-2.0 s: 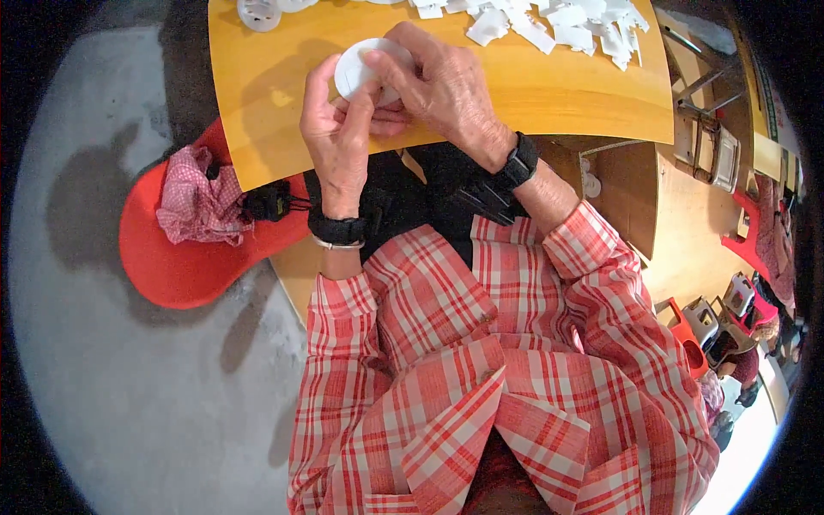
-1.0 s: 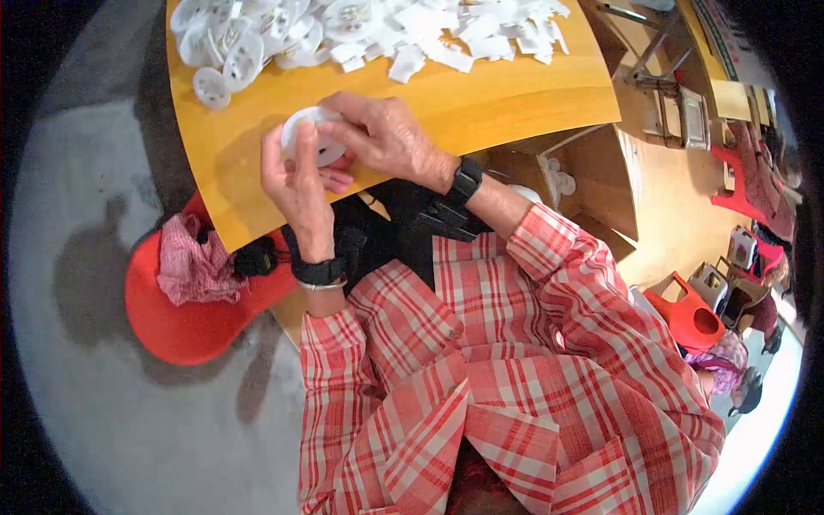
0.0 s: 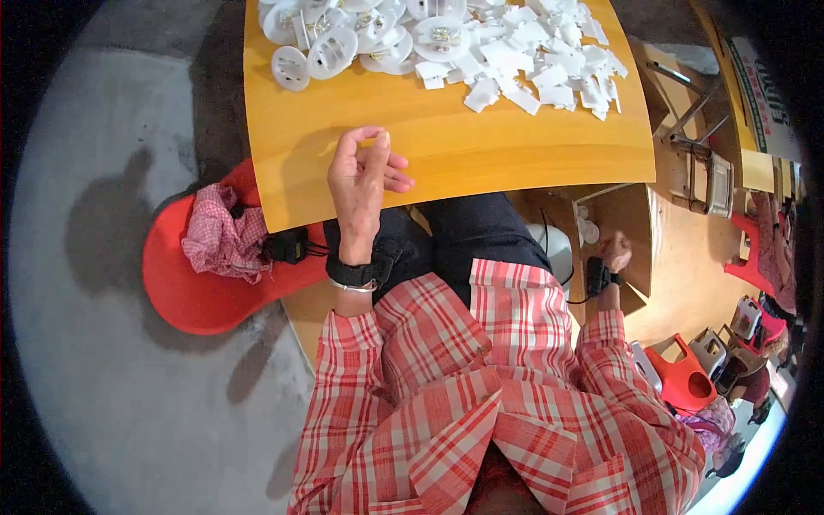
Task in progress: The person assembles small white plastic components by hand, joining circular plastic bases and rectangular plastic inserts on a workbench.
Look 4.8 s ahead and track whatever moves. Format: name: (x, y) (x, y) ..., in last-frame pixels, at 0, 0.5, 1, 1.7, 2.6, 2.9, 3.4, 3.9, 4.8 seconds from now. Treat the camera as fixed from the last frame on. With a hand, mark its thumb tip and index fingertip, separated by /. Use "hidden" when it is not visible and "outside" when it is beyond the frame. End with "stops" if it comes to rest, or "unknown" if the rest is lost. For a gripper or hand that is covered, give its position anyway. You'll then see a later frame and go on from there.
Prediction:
round white plastic base: (332, 53) (332, 53) (366, 112) (353, 152) (269, 132) (266, 135) (190, 85) hidden hidden
left hand: (380, 137)/(378, 134) (374, 132)/(377, 130) (332, 131)/(356, 112) (375, 124)/(378, 106) (310, 145)/(299, 98) (309, 139)/(302, 94) (236, 112)/(231, 55) (40, 239)/(41, 155) unknown
right hand: (614, 226)/(608, 235) (426, 100)/(415, 87) (421, 155)/(395, 135) (413, 164)/(392, 154) (482, 116)/(467, 81) (476, 119)/(463, 92) (468, 106)/(471, 100) unknown

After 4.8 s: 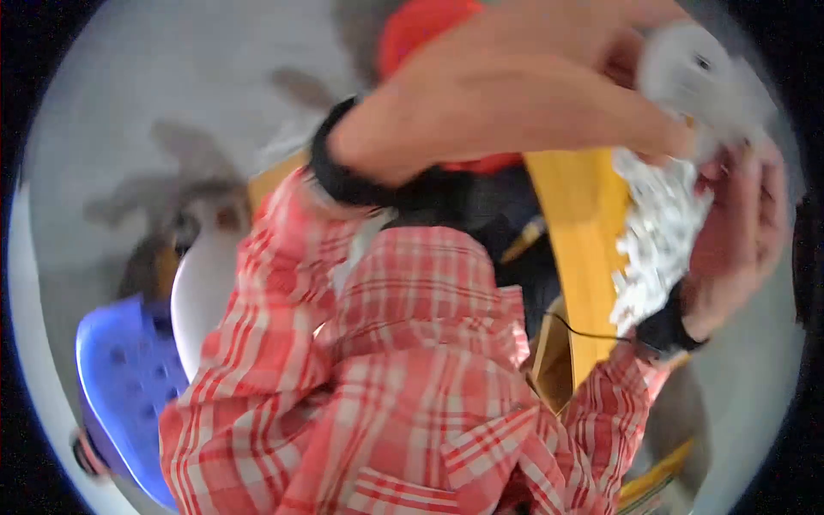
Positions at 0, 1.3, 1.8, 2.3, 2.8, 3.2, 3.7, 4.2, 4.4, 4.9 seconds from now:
round white plastic base: (693, 88) (633, 243) (633, 240) (651, 218) (638, 219) (620, 225) (626, 212) (637, 218) stops
rectangular white plastic insert: (749, 97) (643, 257) (638, 248) (656, 237) (644, 240) (652, 227) (672, 249) (648, 226) (647, 225) (642, 225)
left hand: (679, 126)/(703, 48) (650, 255)/(643, 237) (638, 255)/(643, 234) (635, 237)/(660, 185) (642, 192)/(647, 185) (626, 191)/(628, 197) (610, 215)/(633, 181) (617, 237)/(643, 183) stops
right hand: (744, 162)/(727, 128) (651, 275)/(633, 265) (647, 259)/(643, 250) (664, 251)/(659, 239) (651, 252)/(649, 240) (661, 244)/(656, 233) (676, 258)/(680, 244) (653, 244)/(658, 245) stops

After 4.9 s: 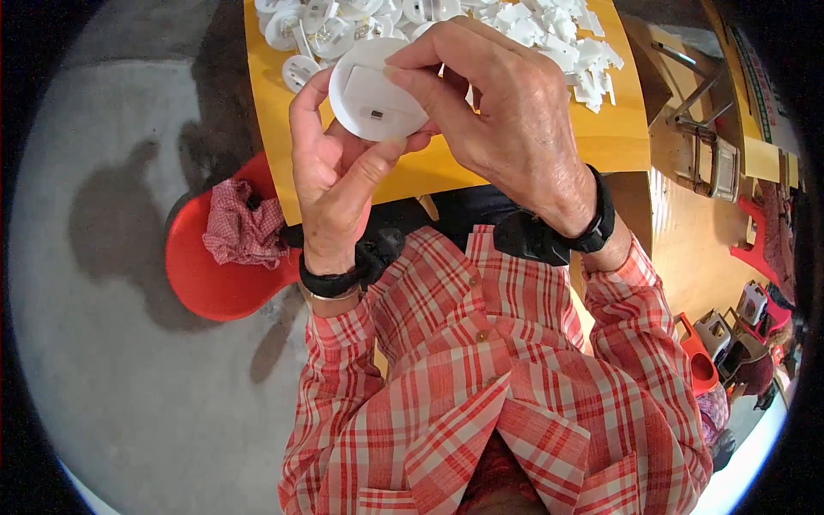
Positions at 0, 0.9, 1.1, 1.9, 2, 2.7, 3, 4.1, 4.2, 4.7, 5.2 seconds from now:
round white plastic base: (380, 89) (356, 105) (358, 104) (375, 117) (385, 117) (384, 123) (384, 131) (659, 197) (631, 211) hidden hidden
round white plastic base: (301, 73) (301, 73) (301, 73) (301, 73) (301, 73) (301, 73) (301, 73) (284, 82) (288, 78) (309, 105) (372, 119)
rectangular white plastic insert: (382, 88) (359, 105) (361, 103) (374, 121) (382, 119) (385, 123) (387, 133) hidden hidden hidden hidden
left hand: (396, 138)/(337, 68) (378, 156)/(311, 81) (378, 158)/(309, 82) (368, 121)/(333, 96) (377, 120)/(347, 94) (377, 119)/(368, 102) (377, 124)/(364, 109) (318, 90)/(256, 69) (318, 90)/(258, 69) (346, 106)/(294, 87) (402, 125)/(345, 101)
right hand: (412, 73)/(417, 66) (405, 92)/(391, 76) (411, 116)/(382, 85) (413, 119)/(401, 79) (410, 107)/(404, 78) (406, 104)/(409, 95) (410, 133)/(409, 111) (653, 199)/(645, 201) (629, 211)/(621, 213) (617, 217)/(614, 219) (580, 118)/(582, 110)

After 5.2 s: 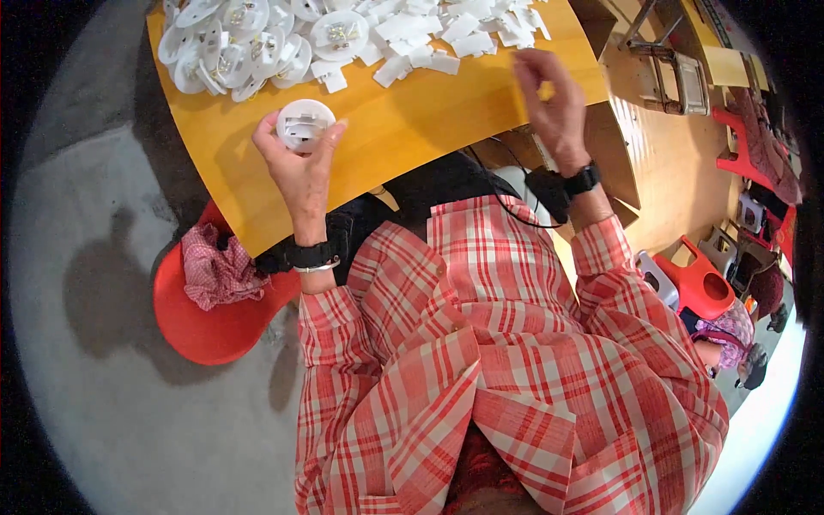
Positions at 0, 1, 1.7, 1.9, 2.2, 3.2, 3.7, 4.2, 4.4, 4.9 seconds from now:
rectangular white plastic insert: (442, 62) (369, 82) (319, 101) (304, 112) (302, 118) (297, 122) (305, 127) (312, 128) (312, 125) (306, 130)
left hand: (339, 123)/(281, 115) (341, 126)/(285, 115) (325, 138)/(293, 112) (325, 136)/(293, 112) (326, 137)/(290, 115) (327, 139)/(292, 115) (309, 128)/(289, 120) (314, 126)/(293, 122) (311, 123)/(293, 116) (309, 120)/(294, 115)
right hand: (521, 70)/(521, 61) (386, 77)/(380, 64) (336, 92)/(340, 80) (323, 99)/(330, 92) (322, 104)/(327, 96) (326, 99)/(322, 92) (338, 119)/(324, 93) (319, 117)/(331, 108) (324, 106)/(332, 98) (329, 122)/(328, 105)

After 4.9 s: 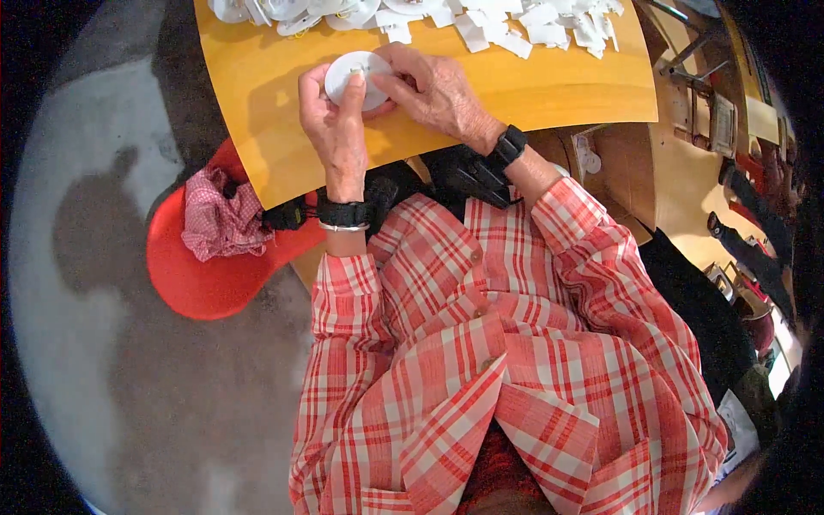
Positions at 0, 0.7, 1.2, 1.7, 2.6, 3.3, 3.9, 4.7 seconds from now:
round white plastic base: (358, 81) (359, 81) (384, 88) (405, 80) (393, 76) (419, 80) (636, 151) hidden
round white plastic base: hidden hidden (372, 4) (372, 4) (372, 4) (372, 4) (341, 8) (352, 50)
rectangular white plastic insert: (360, 81) (361, 82) (385, 89) (405, 80) (395, 78) (419, 81) hidden hidden
left hand: (361, 72)/(343, 64) (358, 63)/(346, 62) (386, 71)/(376, 69) (378, 59)/(392, 55) (383, 54)/(389, 54) (393, 55)/(390, 47) (345, 11)/outside (295, 48)/(330, 33)
right hand: (380, 78)/(382, 60) (381, 82)/(380, 63) (412, 87)/(408, 73) (431, 84)/(422, 52) (421, 90)/(418, 46) (445, 91)/(441, 58) (634, 166)/(630, 160) (597, 174)/(589, 174)

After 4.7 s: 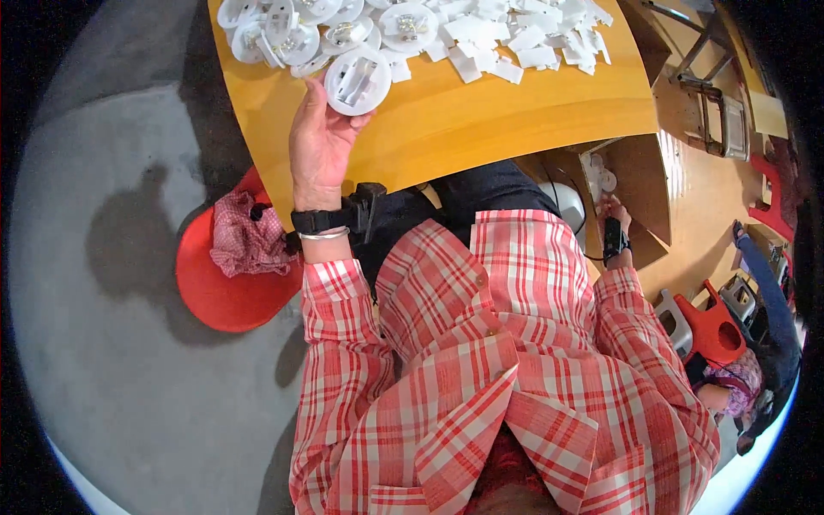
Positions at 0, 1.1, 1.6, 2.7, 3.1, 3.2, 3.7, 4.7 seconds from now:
round white plastic base: (358, 81) (383, 109) (382, 112) (381, 101) stops
rectangular white plastic insert: (507, 71) (496, 64) (485, 56) (474, 73) (383, 91) stops
left hand: (307, 80)/(339, 65) (365, 143)/(360, 97) (382, 143)/(357, 93) (339, 114)/(359, 86) stops
right hand: (612, 195)/(604, 195) (491, 71)/(505, 57) (480, 59)/(502, 51) (481, 62)/(477, 55) (411, 86)/(409, 76) (412, 85)/(408, 75) (409, 85)/(406, 76) (416, 98)/(408, 85)

